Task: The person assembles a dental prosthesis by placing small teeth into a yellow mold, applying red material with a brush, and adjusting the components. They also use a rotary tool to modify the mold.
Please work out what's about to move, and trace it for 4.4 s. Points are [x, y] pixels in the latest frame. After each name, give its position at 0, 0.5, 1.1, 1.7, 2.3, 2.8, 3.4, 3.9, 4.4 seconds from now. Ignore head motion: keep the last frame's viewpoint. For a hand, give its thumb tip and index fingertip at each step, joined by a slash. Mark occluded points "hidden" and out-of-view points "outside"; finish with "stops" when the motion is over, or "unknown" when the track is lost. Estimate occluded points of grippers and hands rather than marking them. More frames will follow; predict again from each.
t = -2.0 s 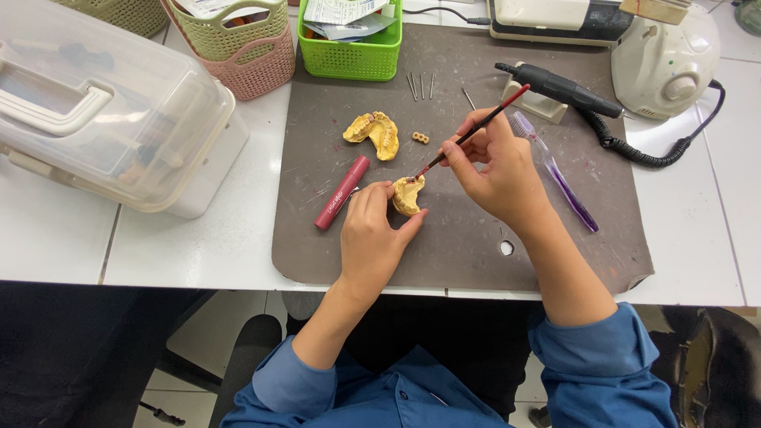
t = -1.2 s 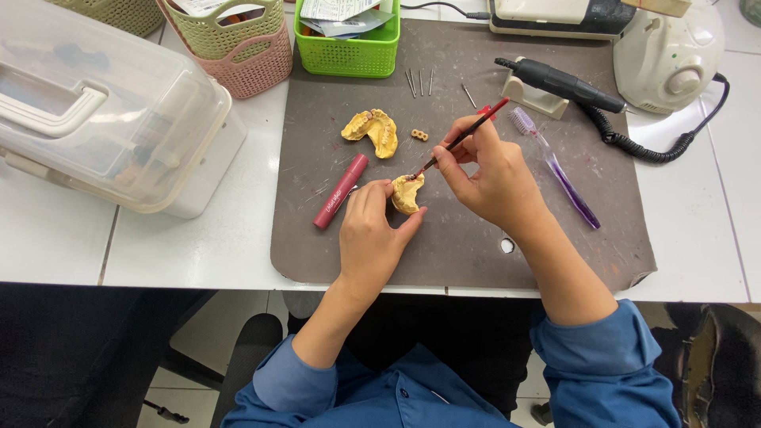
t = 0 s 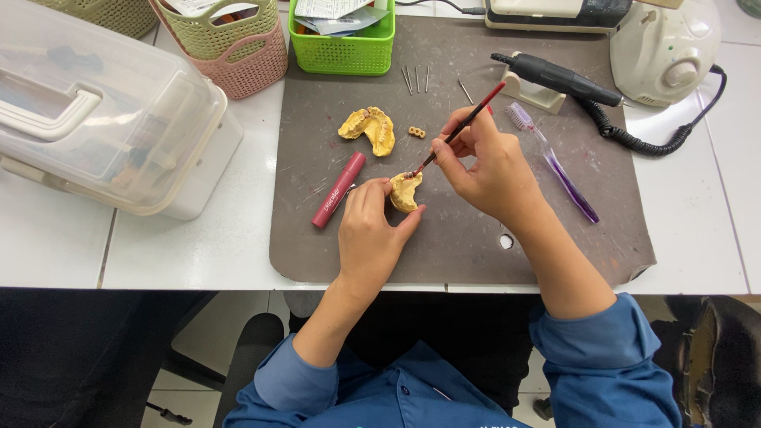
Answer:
thin red and black paintbrush: [459, 130] [459, 131] [479, 110] [471, 116] [463, 124] [462, 125] [487, 111] [613, 90] [493, 271]
yellow dental mold: [404, 191] [404, 191] [404, 191] [405, 191] [406, 191] [406, 192] [405, 191] [378, 209] [360, 204]
left hand: [419, 210]/[390, 186] [419, 210]/[390, 187] [419, 210]/[390, 188] [419, 210]/[392, 188] [420, 211]/[391, 188] [420, 211]/[391, 188] [418, 208]/[390, 186] [354, 181]/[381, 182] [312, 177]/[361, 177]
right hand: [436, 146]/[452, 126] [434, 148]/[450, 130] [451, 125]/[474, 113] [444, 129]/[466, 117] [439, 137]/[458, 123] [438, 137]/[457, 125] [461, 122]/[481, 112] [585, 88]/[609, 85] [464, 265]/[504, 266]

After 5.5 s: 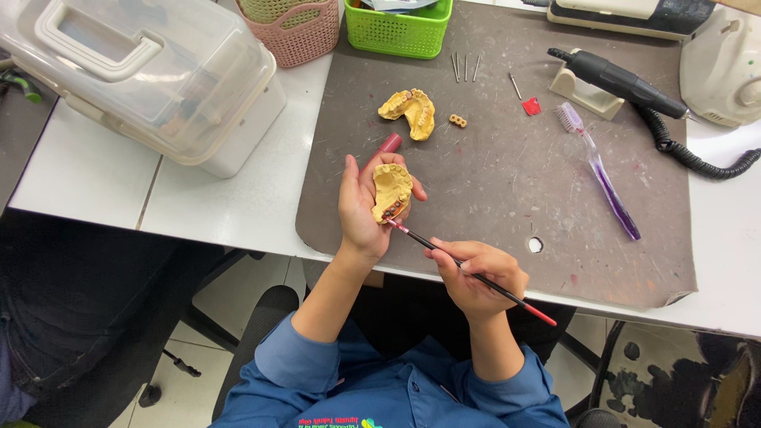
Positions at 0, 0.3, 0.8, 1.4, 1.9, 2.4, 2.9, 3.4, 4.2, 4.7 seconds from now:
thin red and black paintbrush: [472, 272] [475, 268] [481, 264] [484, 265] [484, 267] [488, 271] [489, 271] [529, 280] [592, 148] [515, 126]
yellow dental mold: [391, 194] [394, 194] [395, 195] [397, 197] [398, 197] [400, 197] [400, 199] [397, 203] [449, 203] [435, 204]
left hand: [348, 155]/[400, 165] [350, 155]/[402, 165] [351, 156]/[403, 171] [353, 156]/[406, 173] [354, 156]/[408, 175] [355, 156]/[411, 176] [354, 157]/[412, 178] [357, 153]/[417, 184] [435, 195]/[450, 173] [415, 213]/[422, 175]
right hand: [439, 255]/[470, 258] [443, 251]/[473, 253] [446, 246]/[476, 250] [450, 245]/[478, 249] [451, 244]/[478, 249] [454, 242]/[479, 249] [451, 242]/[478, 249] [513, 254]/[535, 266] [564, 142]/[576, 104] [491, 99]/[501, 90]

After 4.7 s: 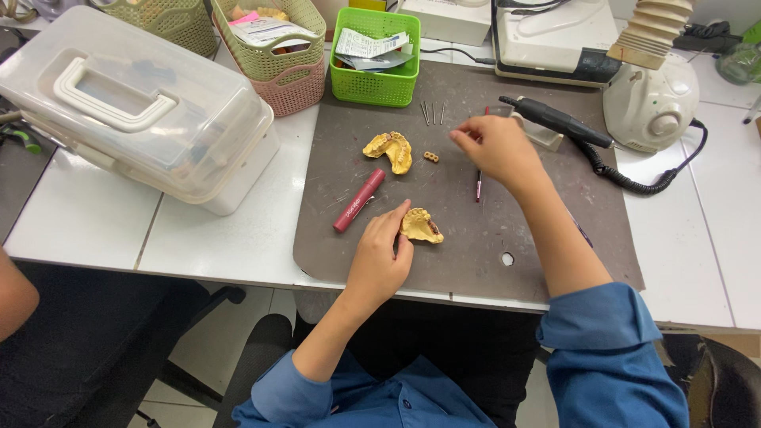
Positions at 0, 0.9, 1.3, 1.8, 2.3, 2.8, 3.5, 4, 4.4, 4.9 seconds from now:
small three-tooth dental bridge: [430, 156] [428, 170] [429, 173] [437, 181] [432, 184] [432, 194] [437, 215] stops
left hand: [404, 235]/[408, 202] [431, 255]/[420, 221] stops
right hand: [459, 138]/[465, 130] [439, 173]/[434, 162] [440, 176]/[433, 167] [450, 184]/[437, 168] [433, 191]/[435, 182] [439, 200]/[436, 191] [441, 223]/[436, 215] [439, 226]/[434, 216] [437, 223]/[431, 218] [438, 220]/[431, 212]

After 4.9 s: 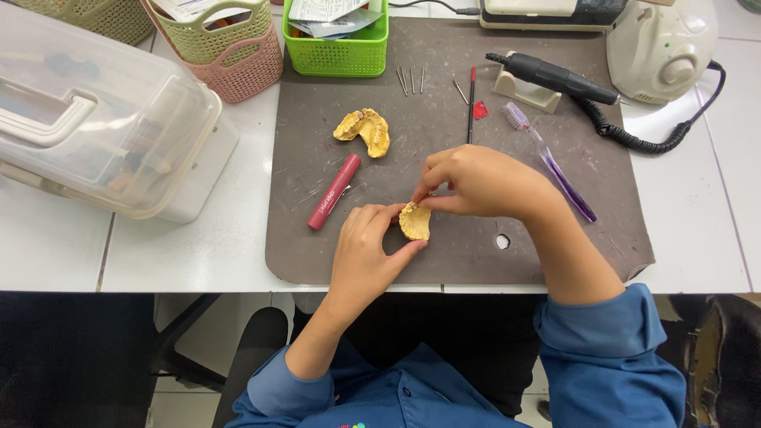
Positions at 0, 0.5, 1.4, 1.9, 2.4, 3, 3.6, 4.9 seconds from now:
yellow dental mold: [414, 220] [400, 202] [382, 207] [379, 204] [363, 208] [363, 206] stops
small three-tooth dental bridge: [419, 203] [405, 189] [383, 214] [384, 207] [369, 204] [367, 198] [367, 197] [375, 197]
left hand: [423, 244]/[404, 208] [406, 230]/[388, 188] [378, 219]/[365, 193] [381, 219]/[361, 184] [374, 215]/[361, 188] [373, 207]/[367, 189] stops
right hand: [425, 206]/[416, 196] [411, 204]/[401, 187] [399, 219]/[381, 188] [397, 212]/[380, 183] [383, 208]/[373, 195] [381, 201]/[370, 193] [375, 198]/[371, 190] [388, 200]/[382, 187]

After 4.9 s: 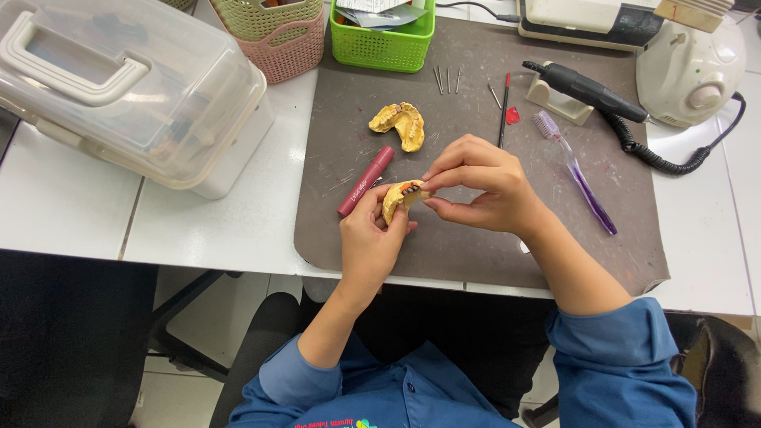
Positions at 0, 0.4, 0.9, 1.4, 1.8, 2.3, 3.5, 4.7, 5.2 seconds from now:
yellow dental mold: [401, 200] [398, 202] [398, 203] [405, 205] [395, 211] [392, 213] [394, 210] stops
small three-tooth dental bridge: [417, 196] [413, 196] [411, 198] [416, 203] [412, 213] [406, 219] [407, 207] hidden hidden
left hand: [404, 203]/[403, 186] [405, 203]/[405, 186] [406, 204]/[406, 187] [407, 211]/[404, 187] [396, 217]/[398, 191] [394, 215]/[395, 193] [404, 214]/[394, 191] [401, 205]/[395, 188] [404, 204]/[399, 188]
right hand: [428, 200]/[427, 187] [425, 202]/[420, 188] [418, 206]/[414, 194] [417, 215]/[409, 184] [413, 222]/[408, 201] [412, 227]/[405, 208] [413, 212]/[411, 197] [414, 207]/[407, 192] [415, 208]/[408, 191]

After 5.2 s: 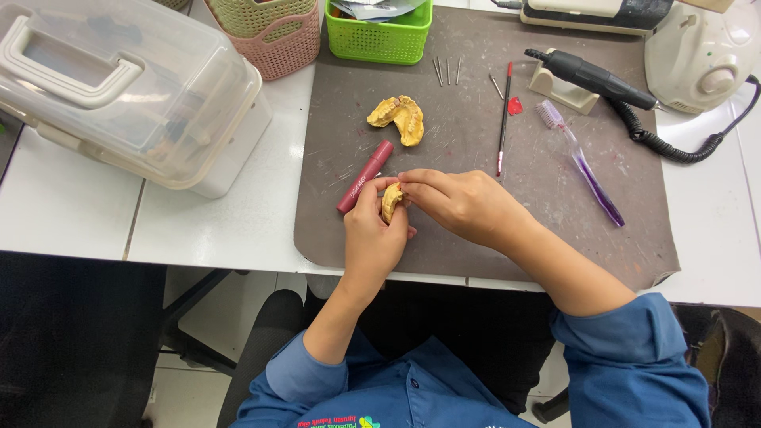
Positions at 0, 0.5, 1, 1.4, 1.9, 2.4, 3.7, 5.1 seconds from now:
yellow dental mold: [392, 201] [390, 200] [403, 198] [423, 182] [418, 181] [418, 181] [418, 181] hidden
small three-tooth dental bridge: hidden hidden [420, 187] [476, 164] [462, 152] [432, 178] [446, 202] [465, 164]
left hand: [404, 199]/[399, 183] [403, 197]/[398, 180] [409, 199]/[400, 181] [419, 182]/[413, 167] [417, 172]/[416, 151] [428, 190]/[432, 159] [445, 207]/[441, 197] [426, 114]/[434, 92]
right hand: [414, 203]/[407, 186] [411, 201]/[405, 185] [428, 196]/[420, 179] [485, 160]/[475, 151] [472, 140]/[464, 154] [436, 182]/[443, 164] [604, 80]/[597, 69] [587, 93]/[608, 69]

